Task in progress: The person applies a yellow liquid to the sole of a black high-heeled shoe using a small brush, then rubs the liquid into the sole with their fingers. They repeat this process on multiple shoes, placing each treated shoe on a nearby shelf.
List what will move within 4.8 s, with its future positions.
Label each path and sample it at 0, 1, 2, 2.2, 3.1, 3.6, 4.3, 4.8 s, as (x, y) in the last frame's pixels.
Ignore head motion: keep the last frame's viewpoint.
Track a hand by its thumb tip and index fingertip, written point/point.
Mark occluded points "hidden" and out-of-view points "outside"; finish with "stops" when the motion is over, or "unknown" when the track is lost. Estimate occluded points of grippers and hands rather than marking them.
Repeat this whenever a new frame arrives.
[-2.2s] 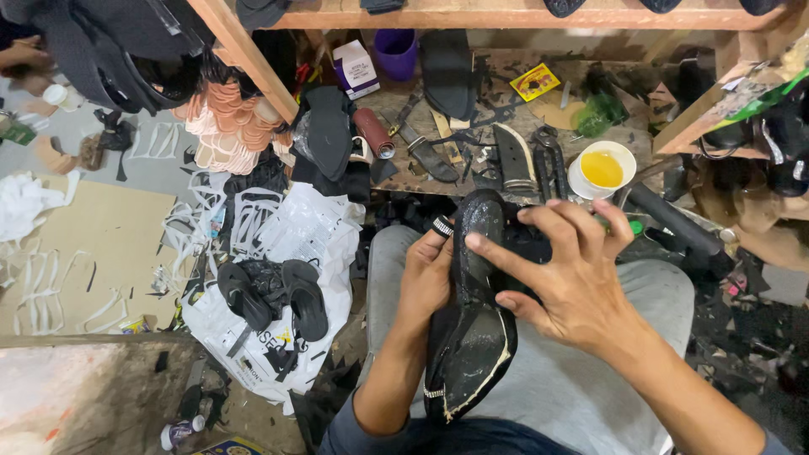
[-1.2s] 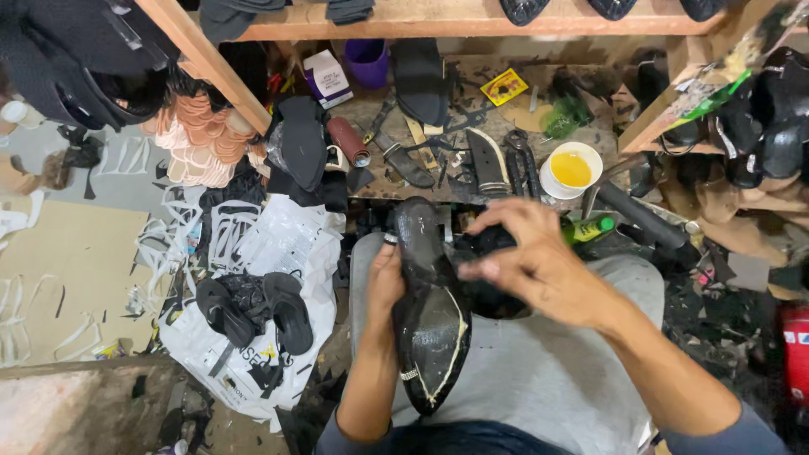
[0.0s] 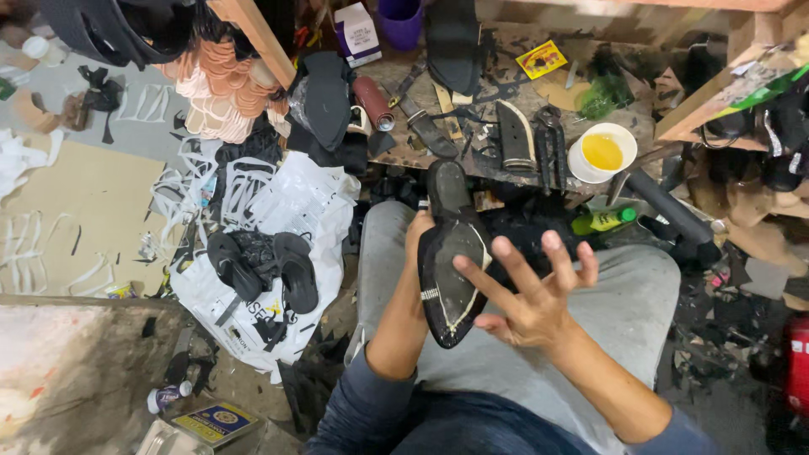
black pointed slingback shoe with rhinestone strap: (453, 263) outside outside stops
stack of flat black soles: hidden outside outside outside (439, 78) (427, 83) stops
black pointed slingback shoe with rhinestone strap: hidden outside outside outside outside outside (610, 62) (514, 269)
left hand: (455, 217)/(462, 215) outside outside outside (436, 126)/(448, 87) outside (508, 20)/(501, 54) (426, 195)/(440, 180)
right hand: (471, 327)/(460, 264) (530, 268)/(544, 242) (550, 274)/(568, 249) (555, 269)/(575, 243) (551, 287)/(581, 263) (528, 282)/(547, 267) (570, 350)/(663, 375) (501, 338)/(715, 356)

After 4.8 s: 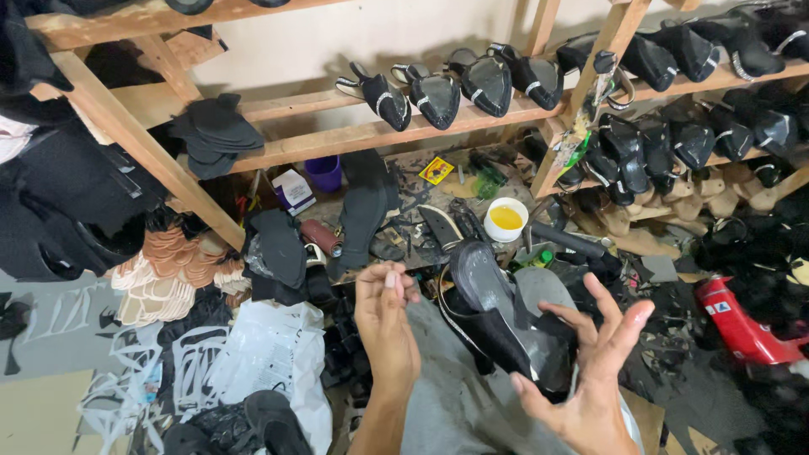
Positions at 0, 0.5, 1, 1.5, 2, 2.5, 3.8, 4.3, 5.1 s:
black pointed slingback shoe with rhinestone strap: (496, 316) (477, 293) (475, 289) (455, 344) (463, 326) (485, 320) (484, 335) (490, 348) (451, 361)
left hand: (406, 284)/(410, 271) (459, 292)/(456, 262) (450, 277)/(458, 256) (399, 305)/(442, 293) (419, 284)/(454, 280) (442, 280)/(474, 286) (441, 290)/(481, 294) (449, 291)/(492, 296) (409, 333)/(449, 319)
right hand: (513, 379)/(647, 307) (492, 339)/(579, 249) (484, 335)/(560, 256) (497, 233)/(504, 209) (523, 243)/(503, 244) (511, 318)/(474, 269) (525, 363)/(486, 329) (512, 269)/(499, 220) (494, 219)/(509, 221)

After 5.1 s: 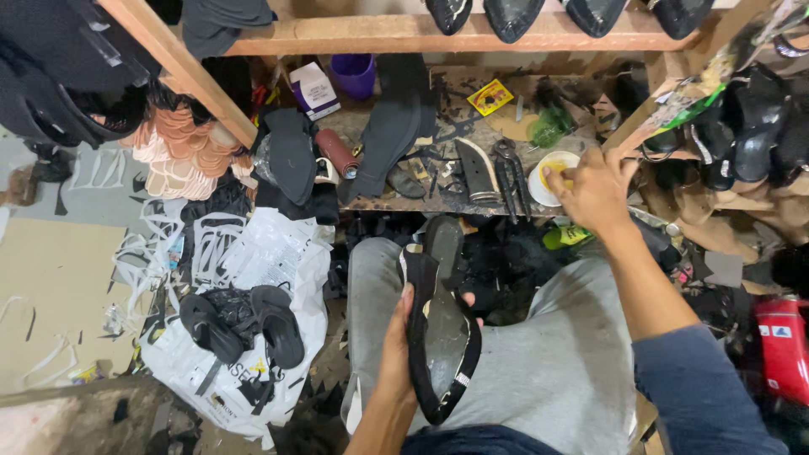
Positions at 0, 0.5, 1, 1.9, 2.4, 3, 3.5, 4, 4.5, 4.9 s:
black pointed slingback shoe with rhinestone strap: (440, 326) (468, 295) (476, 306) (468, 306) (466, 310) (456, 312) (437, 314) (470, 284) stops
left hand: (401, 288)/(451, 283) (423, 283)/(432, 264) (434, 284)/(459, 269) (428, 273)/(455, 265) (432, 265)/(476, 268) (415, 275)/(466, 273) (398, 282)/(438, 277) (437, 254)/(470, 253) (440, 251)/(470, 254) (444, 251)/(475, 258)
right hand: (539, 176)/(558, 181) (511, 314)/(474, 252) (508, 303)/(476, 246) (497, 366)/(465, 300) (488, 374)/(462, 316) (528, 210)/(520, 191) (538, 174)/(560, 178) (485, 345)/(469, 272) (491, 343)/(465, 279) (500, 374)/(464, 310)

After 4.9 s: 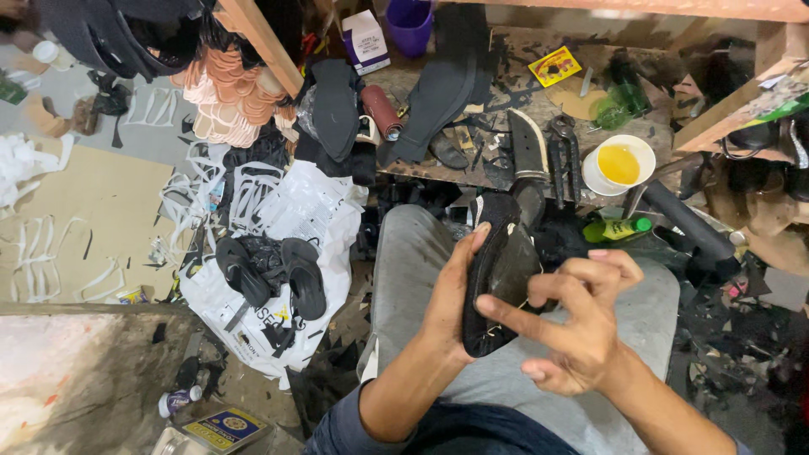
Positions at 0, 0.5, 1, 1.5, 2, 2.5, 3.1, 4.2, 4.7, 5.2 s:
black pointed slingback shoe with rhinestone strap: (502, 268) (503, 269) (501, 270) (522, 239) (462, 239) (481, 243) (485, 247) (499, 258) (496, 269) (492, 276)
left hand: (478, 229)/(511, 240) (479, 231)/(513, 243) (478, 233)/(509, 243) (437, 231)/(508, 222) (456, 282)/(455, 237) (490, 283)/(484, 260) (499, 283)/(492, 251) (500, 293)/(498, 264) (482, 297)/(489, 274) (479, 290)/(489, 277)
right hand: (521, 363)/(492, 292) (518, 385)/(489, 317) (513, 384)/(486, 329) (595, 236)/(626, 156) (591, 179)/(602, 153) (596, 202)/(577, 203) (541, 315)/(494, 252) (546, 315)/(498, 256) (529, 298)/(497, 238) (506, 282)/(498, 225)

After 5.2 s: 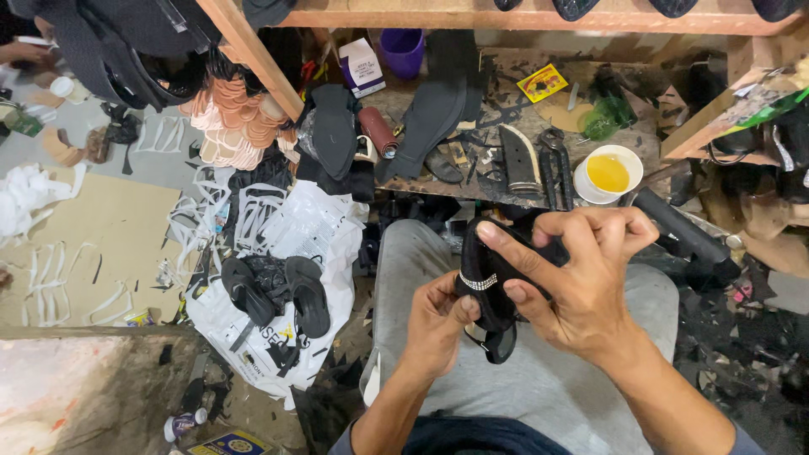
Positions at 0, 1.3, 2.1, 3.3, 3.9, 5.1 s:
black pointed slingback shoe with rhinestone strap: (489, 286) (489, 304) (487, 304) (480, 284) (486, 304) (480, 320)
left hand: (476, 299)/(486, 287) (460, 295)/(480, 303) (447, 302)/(470, 303) (432, 278)/(444, 289) (456, 291)/(468, 303) (445, 283)/(462, 289)
right hand: (499, 288)/(489, 234) (504, 309)/(494, 260) (495, 304)/(487, 253) (597, 196)/(582, 200) (512, 295)/(497, 231) (514, 331)/(485, 265)

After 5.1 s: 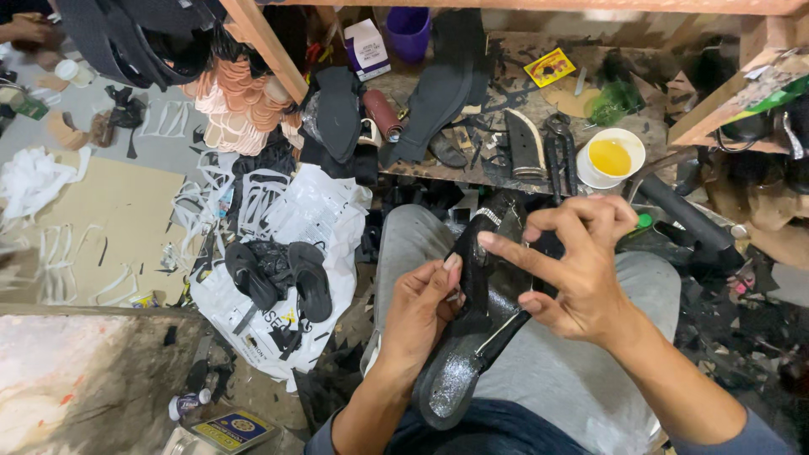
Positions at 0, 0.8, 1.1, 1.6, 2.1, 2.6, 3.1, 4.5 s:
black pointed slingback shoe with rhinestone strap: (480, 301) (474, 296) (467, 293) (455, 286) (484, 278) (482, 281) (479, 268) (466, 258)
left hand: (447, 264)/(464, 270) (438, 255)/(455, 267) (431, 246)/(455, 245) (412, 256)/(429, 248) (448, 239)/(469, 253) (448, 238)/(469, 251) (437, 232)/(460, 242) (424, 228)/(445, 240)
right hand: (514, 306)/(487, 244) (496, 322)/(474, 273) (520, 298)/(500, 256) (582, 156)/(605, 156) (531, 299)/(491, 243) (506, 293)/(483, 236) (497, 304)/(481, 257) (484, 332)/(462, 298)

